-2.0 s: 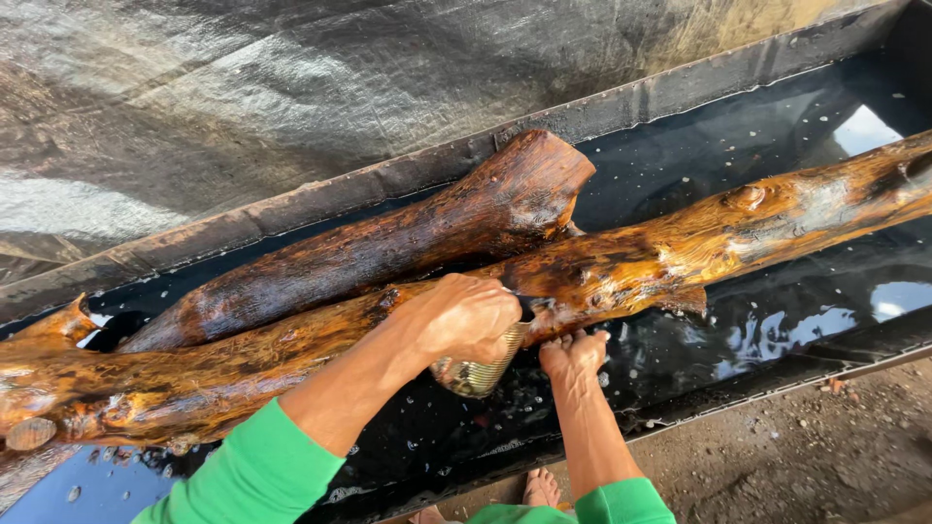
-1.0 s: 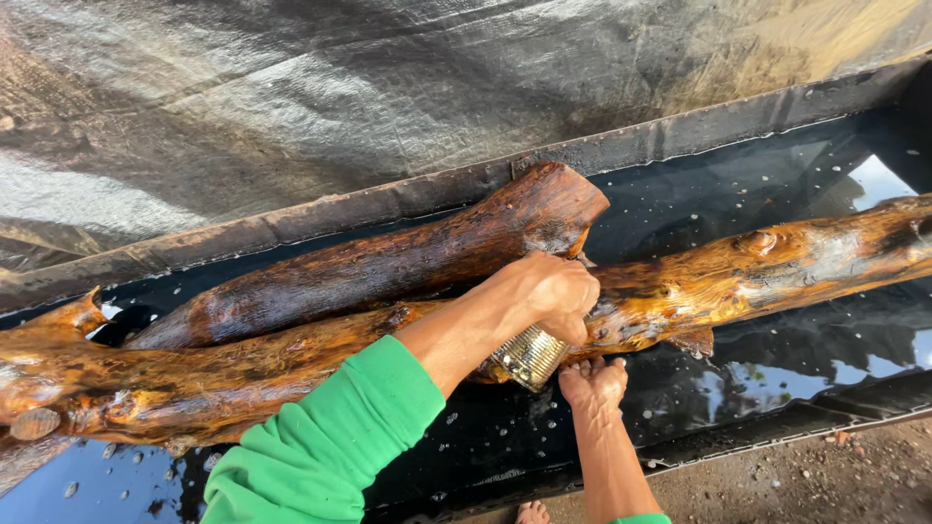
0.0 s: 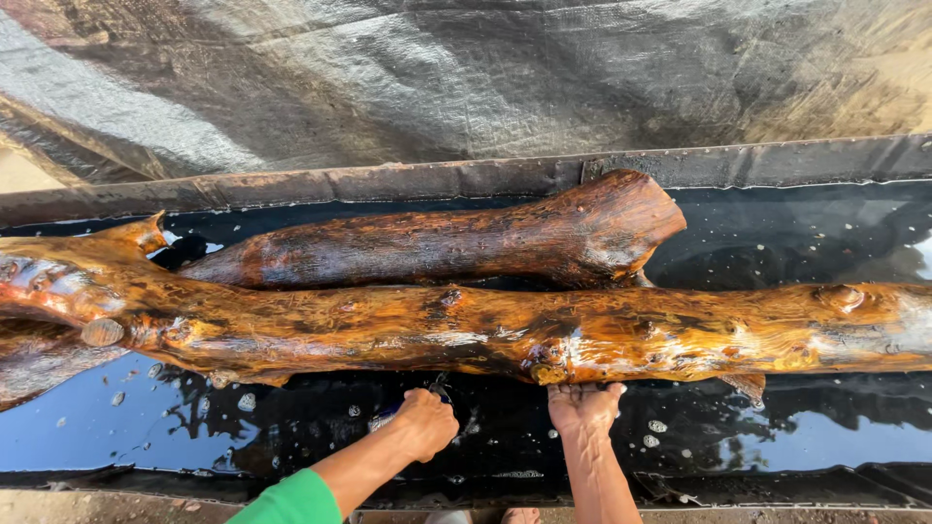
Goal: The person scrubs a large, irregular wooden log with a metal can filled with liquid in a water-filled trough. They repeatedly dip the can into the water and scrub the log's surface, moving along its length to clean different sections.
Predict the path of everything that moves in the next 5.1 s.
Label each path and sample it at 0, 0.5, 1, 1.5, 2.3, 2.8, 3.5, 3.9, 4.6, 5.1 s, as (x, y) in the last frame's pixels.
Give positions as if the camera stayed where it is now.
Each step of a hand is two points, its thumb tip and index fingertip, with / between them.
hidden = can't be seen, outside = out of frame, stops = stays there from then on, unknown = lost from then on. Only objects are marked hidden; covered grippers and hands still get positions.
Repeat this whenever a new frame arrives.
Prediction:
ribbed metal can: (400, 418) (396, 419) (413, 410) (423, 368) (549, 345) (537, 343) (639, 344) (674, 351) (688, 356) (589, 373)
left hand: (421, 445)/(427, 433) (429, 439)/(433, 430) (399, 433)/(398, 435) (411, 393)/(406, 386) (544, 327)/(542, 330) (527, 321)/(531, 329) (633, 321)/(631, 322) (686, 332)/(689, 328) (709, 328)/(703, 324) (607, 353)/(600, 343)
right hand: (622, 384)/(585, 359) (608, 394)/(565, 376) (592, 384)/(591, 380) (521, 320)/(542, 292) (606, 299)/(594, 285) (613, 293)/(600, 278) (678, 302)/(672, 276) (717, 299)/(714, 277) (769, 304)/(767, 284) (730, 317)/(743, 290)

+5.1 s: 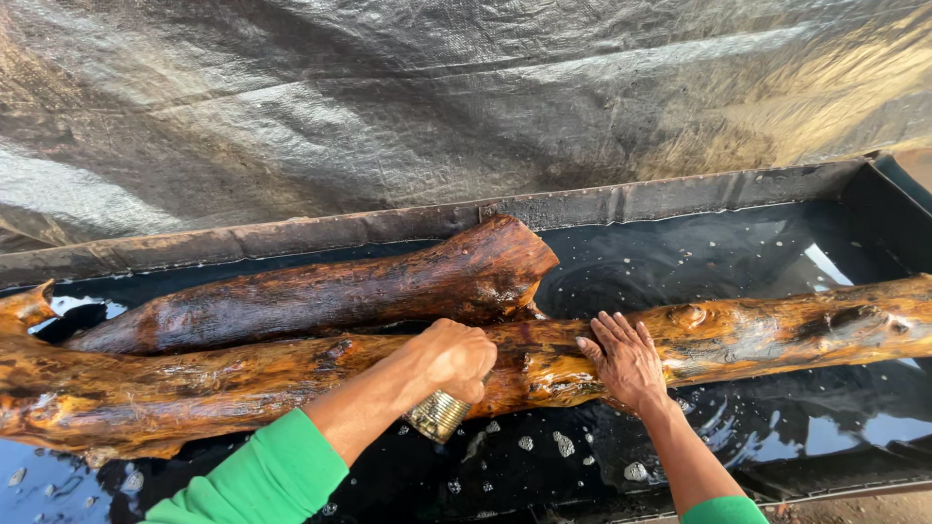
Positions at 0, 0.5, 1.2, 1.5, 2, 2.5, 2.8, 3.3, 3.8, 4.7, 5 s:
ribbed metal can: (441, 408) (466, 370) (491, 359) (495, 434) (467, 456) (479, 447) (509, 449) (585, 419) (687, 380) (729, 351) (744, 354)
left hand: (460, 388)/(449, 379) (476, 398)/(470, 336) (488, 410)/(477, 315) (503, 488)/(458, 391) (459, 500)/(452, 424) (472, 481)/(468, 412) (507, 486)/(483, 418) (603, 461)/(548, 382) (717, 429)/(644, 350) (736, 401)/(681, 315) (753, 407)/(698, 317)
right hand: (581, 343)/(596, 318) (566, 345)/(585, 315) (582, 342)/(595, 313) (592, 343)/(603, 313) (589, 343)/(601, 316) (592, 340)/(605, 313) (601, 339)/(613, 315) (703, 353)/(765, 346) (788, 362)/(733, 364) (807, 346)/(757, 328) (816, 353)/(754, 344)

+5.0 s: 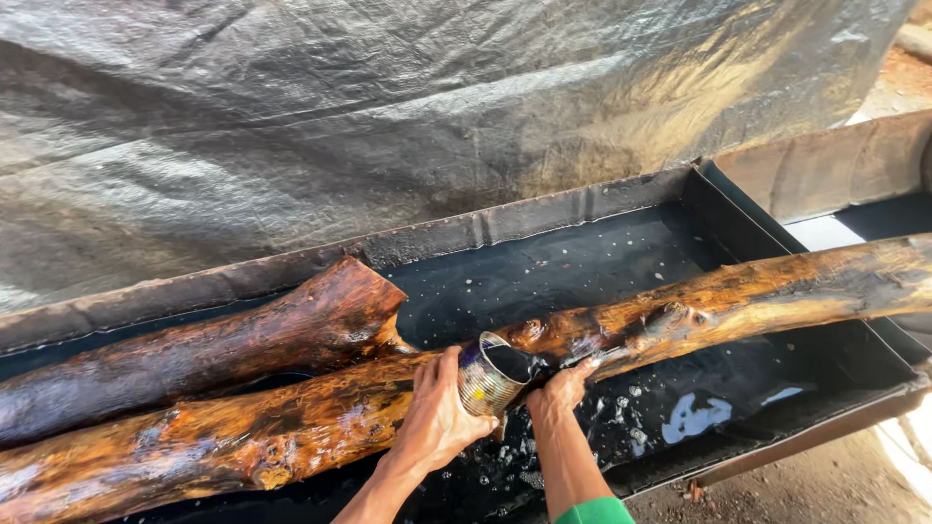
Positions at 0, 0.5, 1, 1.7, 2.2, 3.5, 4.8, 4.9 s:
ribbed metal can: (491, 376) (464, 380) (538, 342) (559, 331) (570, 332) (522, 322) (444, 468) (441, 471)
left hand: (495, 427)/(455, 346) (464, 431)/(430, 352) (539, 389)/(503, 311) (559, 380)/(527, 303) (569, 375)/(535, 297) (503, 365)/(494, 294) (439, 515)/(424, 436) (436, 514)/(422, 437)
right hand: (600, 357)/(564, 354) (588, 364)/(557, 359) (639, 359)/(604, 345) (689, 342)/(655, 321) (609, 339)/(652, 316) (524, 294)/(539, 312) (555, 336)/(556, 309) (549, 337)/(556, 310)

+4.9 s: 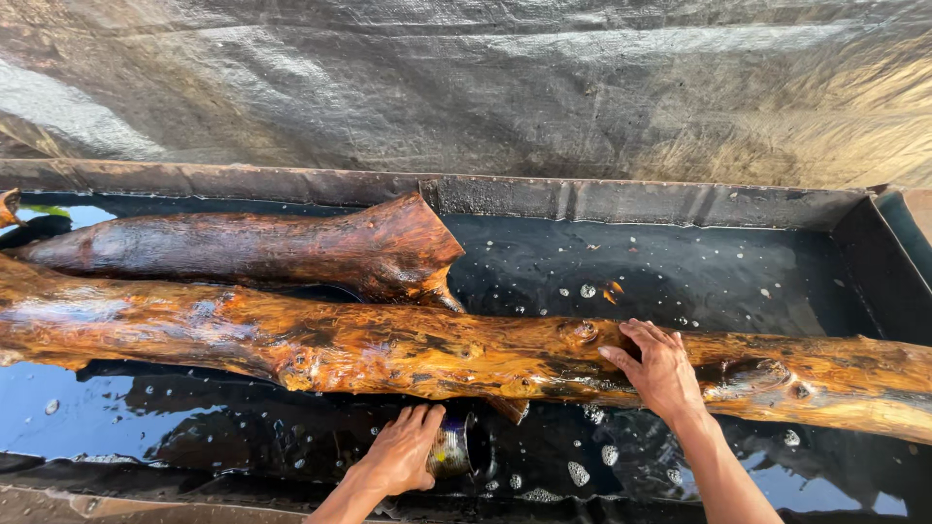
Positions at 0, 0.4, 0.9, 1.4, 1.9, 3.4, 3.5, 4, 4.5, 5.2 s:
ribbed metal can: (446, 445) (447, 440) (435, 445) (489, 470) (693, 409) (873, 396) (890, 398) outside (885, 384) outside
left hand: (428, 485)/(438, 405) (431, 478)/(440, 403) (430, 481)/(432, 408) (481, 517)/(480, 420) (686, 467)/(660, 356) (853, 454)/(827, 336) (872, 458)/(843, 338) (925, 464)/(883, 343) (878, 440)/(837, 327) outside
right hand: (606, 353)/(626, 324) (603, 353)/(622, 325) (606, 372)/(598, 346) (622, 377)/(642, 345) (814, 439)/(792, 436) (931, 473)/(883, 403) outside/(889, 405) outside/(921, 416) outside outside

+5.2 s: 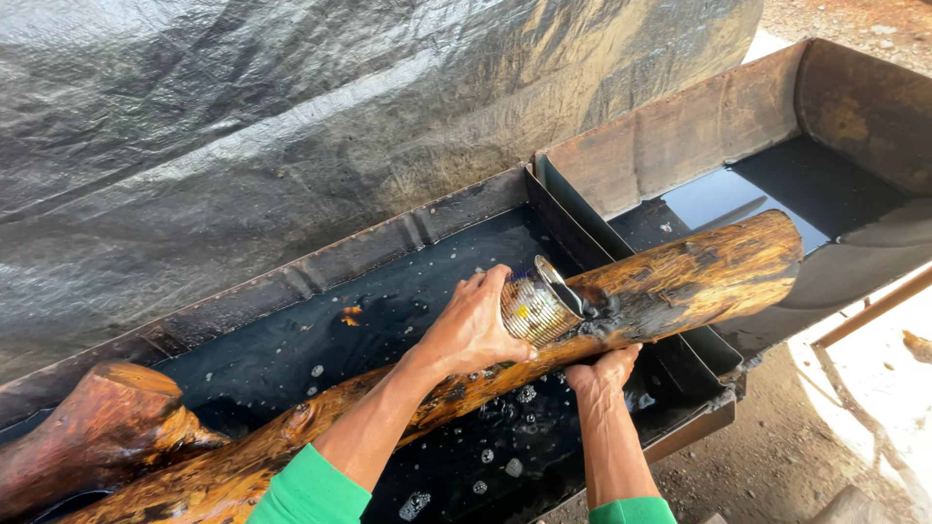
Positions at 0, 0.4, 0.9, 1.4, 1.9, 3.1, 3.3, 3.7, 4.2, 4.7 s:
ribbed metal can: (537, 304) (572, 304) (490, 343) (502, 323) (606, 269) (800, 222) (801, 218) (855, 190) (809, 214) (796, 222)
left hand: (532, 360)/(500, 268) (564, 361)/(531, 268) (481, 398)/(459, 304) (492, 372)/(473, 291) (598, 324)/(567, 243) (787, 275)/(747, 204) (783, 268)/(748, 198) (845, 243)/(804, 171) (773, 259)/(768, 192) (778, 280)/(757, 195)
right hand: (646, 332)/(610, 300) (681, 318)/(641, 289) (627, 348)/(596, 321) (644, 326)/(608, 307) (695, 293)/(659, 274) (782, 259)/(758, 250) (784, 253)/(757, 243) (831, 192)/(792, 190) (792, 206)/(791, 191) (788, 210)/(787, 194)

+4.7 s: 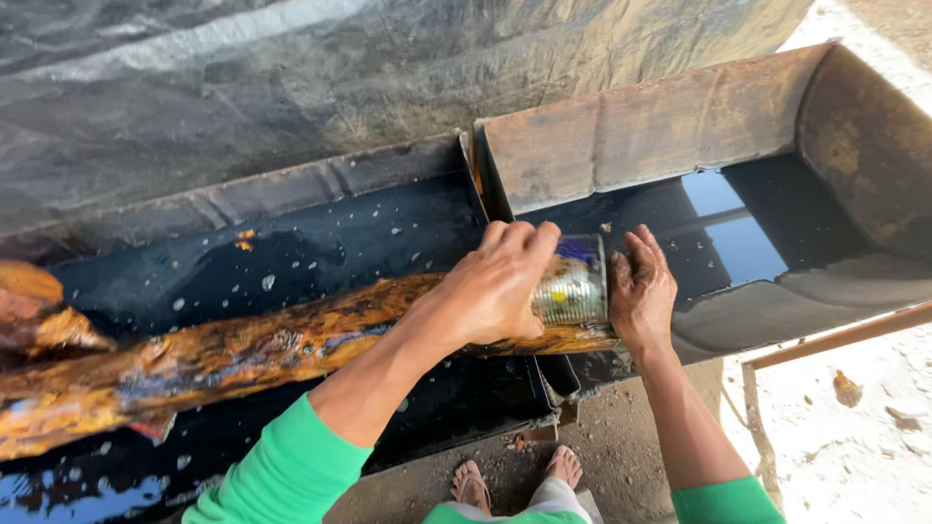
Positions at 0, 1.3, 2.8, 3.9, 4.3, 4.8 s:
ribbed metal can: (568, 281) (391, 385) (497, 296) (566, 294) (587, 282) (588, 298)
left hand: (529, 336)/(545, 243) (385, 412)/(377, 350) (486, 363)/(457, 260) (552, 360)/(525, 264) (571, 351)/(540, 250) (571, 371)/(541, 261)
right hand: (621, 255)/(631, 236) (589, 256)/(586, 233) (558, 274)/(549, 257) (630, 264)/(589, 263) (625, 249)/(590, 251) (625, 260)/(591, 258)

